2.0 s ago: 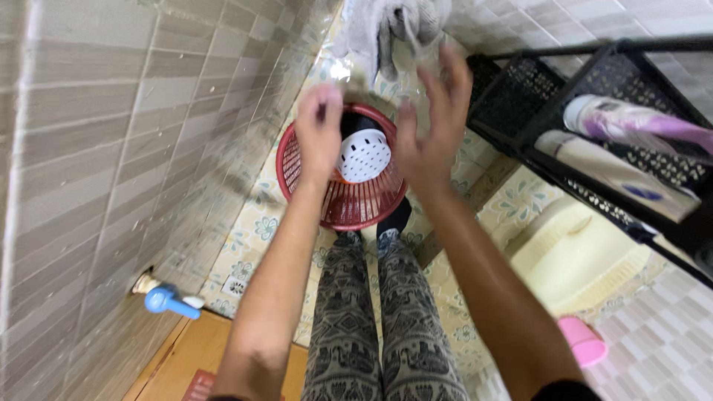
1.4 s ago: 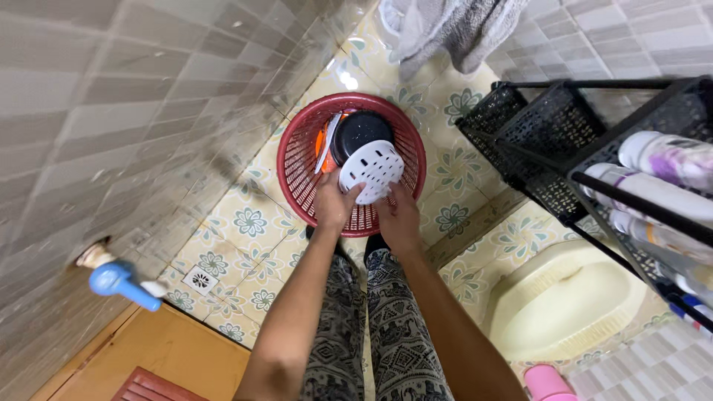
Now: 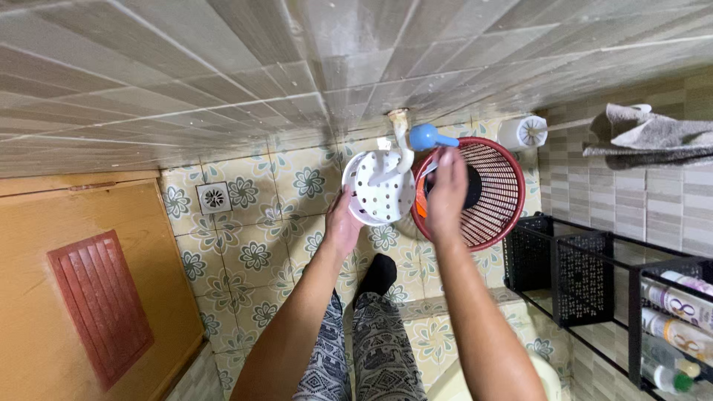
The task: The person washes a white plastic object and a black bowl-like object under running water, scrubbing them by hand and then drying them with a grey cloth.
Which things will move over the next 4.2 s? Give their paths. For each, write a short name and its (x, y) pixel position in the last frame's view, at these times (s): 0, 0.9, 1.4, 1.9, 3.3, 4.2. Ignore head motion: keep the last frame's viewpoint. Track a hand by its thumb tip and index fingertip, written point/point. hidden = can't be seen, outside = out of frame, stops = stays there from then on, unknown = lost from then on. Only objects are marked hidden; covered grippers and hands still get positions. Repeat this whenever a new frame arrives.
white perforated plastic steamer basket: (378, 187) (363, 184) (366, 203) (351, 196) (355, 196) (370, 201)
left hand: (346, 188)/(359, 179) (360, 213)/(368, 205) (341, 196)/(357, 193) (348, 221)/(347, 206) (353, 208)/(351, 199) (342, 202)/(339, 182)
right hand: (447, 155)/(439, 146) (346, 189)/(364, 185) (353, 230)/(376, 205) (342, 199)/(348, 182) (432, 157)/(460, 145) (394, 213)/(396, 197)

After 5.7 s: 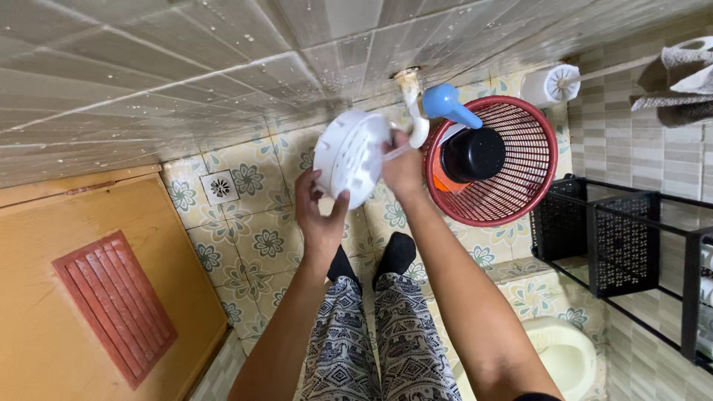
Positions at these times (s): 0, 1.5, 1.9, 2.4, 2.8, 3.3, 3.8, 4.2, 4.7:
white perforated plastic steamer basket: (352, 159) (367, 179) (366, 164) (370, 157) (367, 170) (370, 155) (384, 155) (383, 166) (381, 167)
left hand: (345, 194)/(318, 172) (352, 202)/(347, 182) (348, 192)/(340, 165) (377, 198)/(356, 163) (340, 170)/(324, 152) (325, 157)/(344, 155) (381, 151)/(393, 144) (379, 167)/(377, 184) (369, 176)/(372, 193)
right hand: (385, 146)/(388, 137) (371, 153)/(362, 147) (383, 154)/(373, 143) (395, 142)/(384, 137) (423, 149)/(431, 136) (345, 182)/(368, 135) (389, 166)/(393, 143) (386, 144)/(392, 131) (398, 135)/(392, 128)

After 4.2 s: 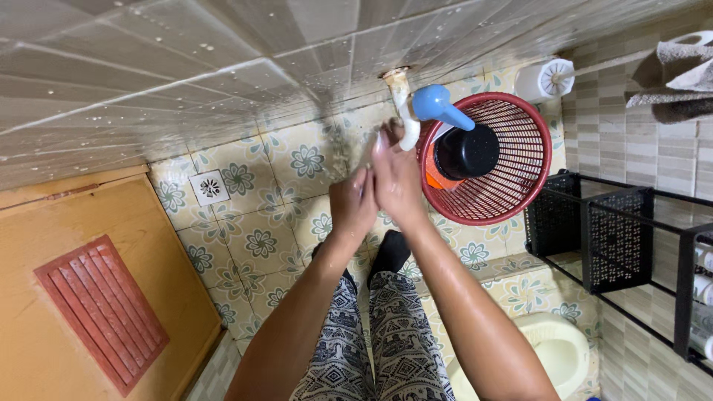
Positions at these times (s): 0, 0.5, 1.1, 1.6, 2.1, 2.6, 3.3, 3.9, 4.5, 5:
white perforated plastic steamer basket: (375, 167) (374, 168) (361, 157) (365, 153) (389, 183) (352, 172) (345, 156) (393, 161) (359, 170) (331, 183)
left hand: (372, 169)/(370, 186) (362, 178)/(365, 195) (321, 169)/(338, 158) (340, 171)/(360, 162) (341, 177)/(361, 170) (305, 174)/(333, 165) (307, 159)/(345, 156) (354, 165)/(363, 143) (336, 186)/(332, 174) (286, 213)/(295, 184)
right hand: (379, 146)/(385, 132) (391, 135)/(384, 128) (401, 139)/(387, 128) (388, 164)/(380, 154) (435, 184)/(414, 174) (367, 184)/(387, 147) (360, 171)/(361, 140) (421, 176)/(434, 142) (401, 179)/(403, 174) (367, 171)/(381, 154)

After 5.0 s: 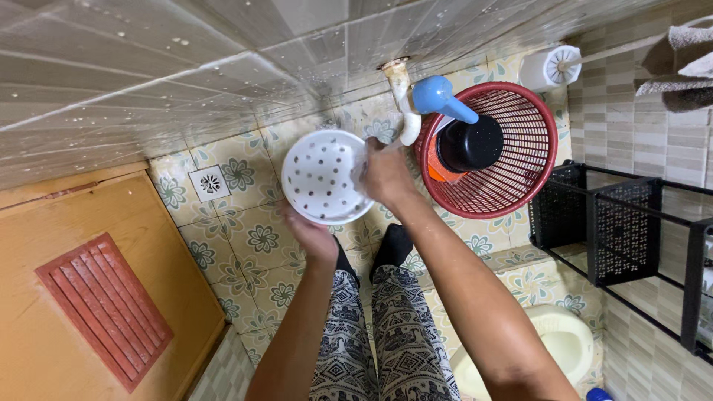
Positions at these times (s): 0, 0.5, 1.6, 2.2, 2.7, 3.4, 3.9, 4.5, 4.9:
white perforated plastic steamer basket: (328, 176) (365, 202) (377, 158) (369, 179) (327, 191) outside hidden hidden outside
left hand: (281, 207)/(291, 177) (309, 182)/(330, 174) (350, 168)/(348, 151) (337, 181)/(345, 198) (331, 215)/(303, 214) outside unknown
right hand: (364, 164)/(379, 146) (403, 185)/(406, 175) (412, 154)/(418, 143) (432, 151)/(434, 139) (418, 109)/(450, 116) outside/(393, 372) outside unknown

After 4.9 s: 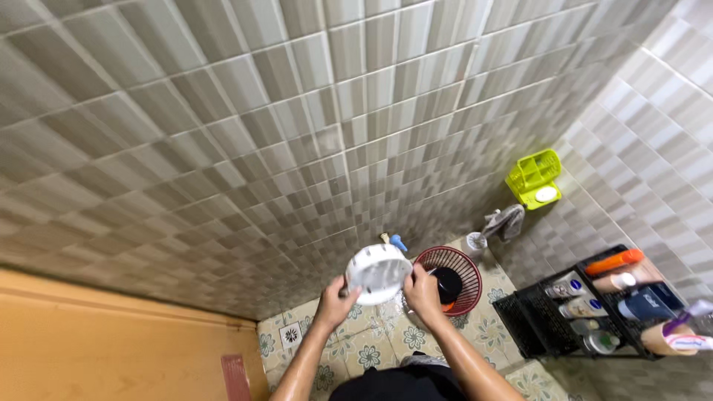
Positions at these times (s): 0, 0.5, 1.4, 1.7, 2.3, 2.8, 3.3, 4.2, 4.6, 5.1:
white perforated plastic steamer basket: (378, 274) (413, 274) (452, 260) (452, 250) (480, 329) outside outside (526, 396) outside outside
grey cloth: (505, 222) (505, 222) (496, 230) (493, 252) (466, 344) outside outside outside outside outside
left hand: (359, 290)/(355, 277) (392, 274)/(394, 267) (438, 255)/(435, 251) (443, 255)/(441, 242) (459, 334)/(476, 317) (500, 397)/outside (503, 369)/outside (515, 383)/(543, 380) outside/(572, 395) outside
right hand: (407, 271)/(409, 270) (463, 268)/(460, 267) (510, 219)/(513, 222) (512, 246)/(511, 246) (462, 356)/(494, 342) outside outside outside outside outside

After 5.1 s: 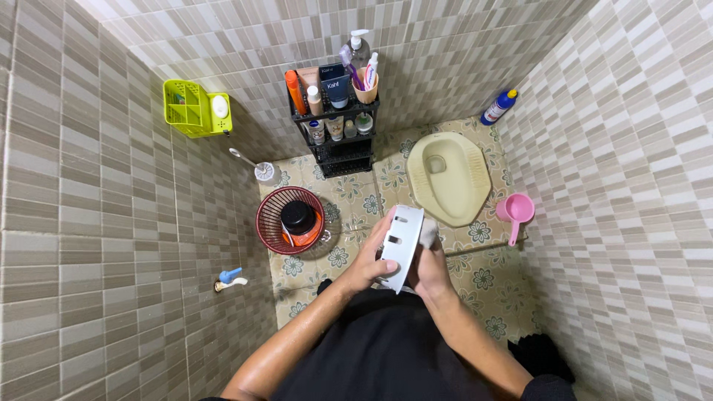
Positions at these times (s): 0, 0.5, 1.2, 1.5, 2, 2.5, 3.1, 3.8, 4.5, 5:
white perforated plastic steamer basket: (401, 248) (398, 245) (401, 238) (398, 248) (400, 243) (398, 245) (412, 256) (399, 248) (390, 238) (379, 241)
grey cloth: (428, 234) (414, 250) (426, 272) (402, 263) (404, 281) (391, 257) (393, 263) (397, 270) (387, 257) (382, 261)
left hand: (393, 264)/(395, 208) (387, 245)/(400, 222) (392, 257)/(397, 202) (373, 222)/(403, 231) (386, 255)/(400, 210) (361, 221)/(395, 227) (395, 284)/(416, 217) (366, 223)/(405, 232) (348, 217)/(388, 215) (340, 224)/(382, 220)
right hand: (413, 231)/(404, 223) (395, 234)/(406, 226) (423, 251)/(399, 233) (396, 285)/(396, 279) (396, 244)/(390, 243) (387, 277)/(380, 261) (422, 239)/(405, 228) (395, 294)/(401, 289) (401, 264)/(397, 248) (397, 273)/(383, 261)

